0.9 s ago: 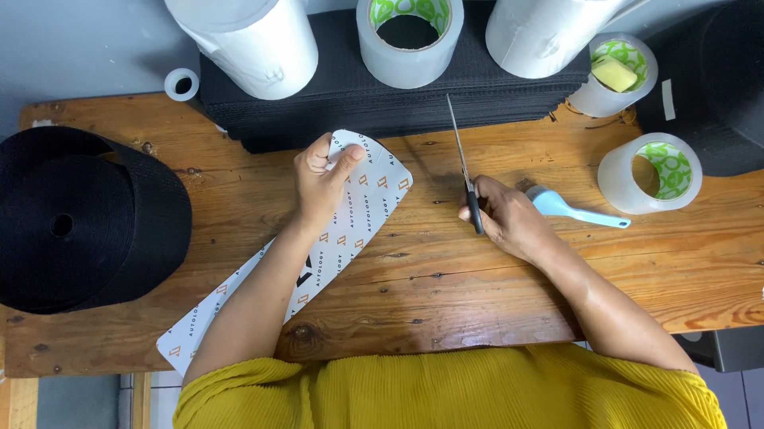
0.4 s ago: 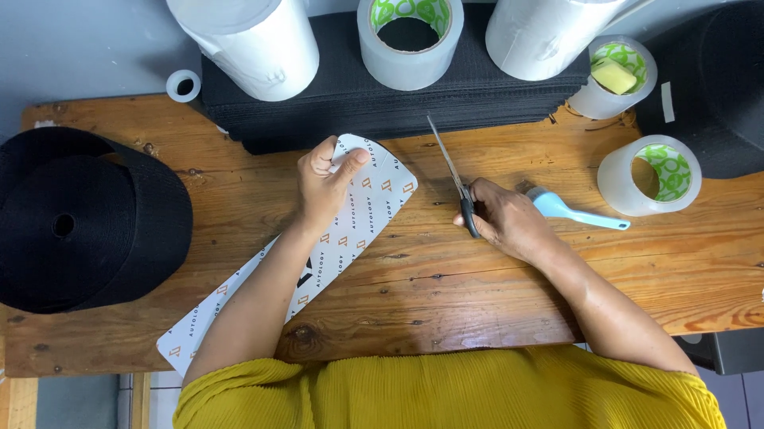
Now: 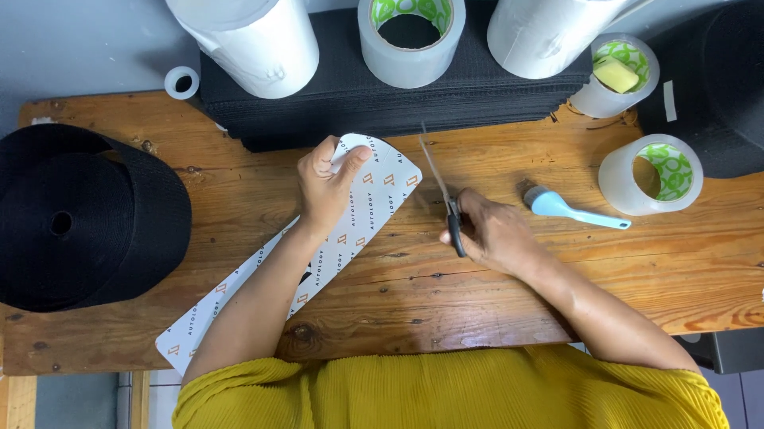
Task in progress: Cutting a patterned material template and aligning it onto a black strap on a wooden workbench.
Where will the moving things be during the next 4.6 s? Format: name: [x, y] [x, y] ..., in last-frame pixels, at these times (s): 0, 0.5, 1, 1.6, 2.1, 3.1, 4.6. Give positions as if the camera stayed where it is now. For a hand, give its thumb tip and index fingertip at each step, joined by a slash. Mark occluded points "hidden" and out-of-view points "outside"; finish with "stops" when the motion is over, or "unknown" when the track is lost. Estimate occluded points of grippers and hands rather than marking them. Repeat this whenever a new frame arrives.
black-handled scissors: [446, 199] [478, 181] [512, 155] [476, 168] [469, 175] [447, 207] [443, 207]
left hand: [369, 149]/[355, 166] [378, 157]/[366, 166] [390, 169]/[374, 177] [405, 177]/[388, 186] [418, 178]/[394, 190] [406, 186]/[386, 196] [402, 191]/[386, 197]
right hand: [441, 237]/[462, 223] [499, 204]/[513, 179] [538, 176]/[553, 156] [488, 198]/[491, 191] [473, 204]/[481, 202] [448, 244]/[470, 229] [452, 243]/[476, 228]

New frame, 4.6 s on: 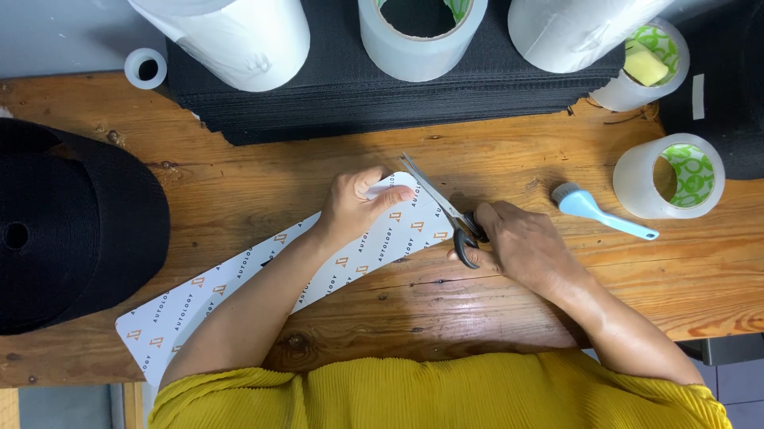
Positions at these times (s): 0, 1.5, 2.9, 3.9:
white patterned template strip: [286, 272] [322, 271] [413, 213] [418, 203]
black-handled scissors: [449, 212] [530, 161] hidden hidden
left hand: [404, 194]/[386, 199] [456, 200]/[428, 203] [255, 261]/[264, 232] [246, 260]/[248, 244]
right hand: [458, 251]/[483, 234] [459, 209]/[470, 211] [560, 134]/[577, 152] [579, 124]/[603, 146]

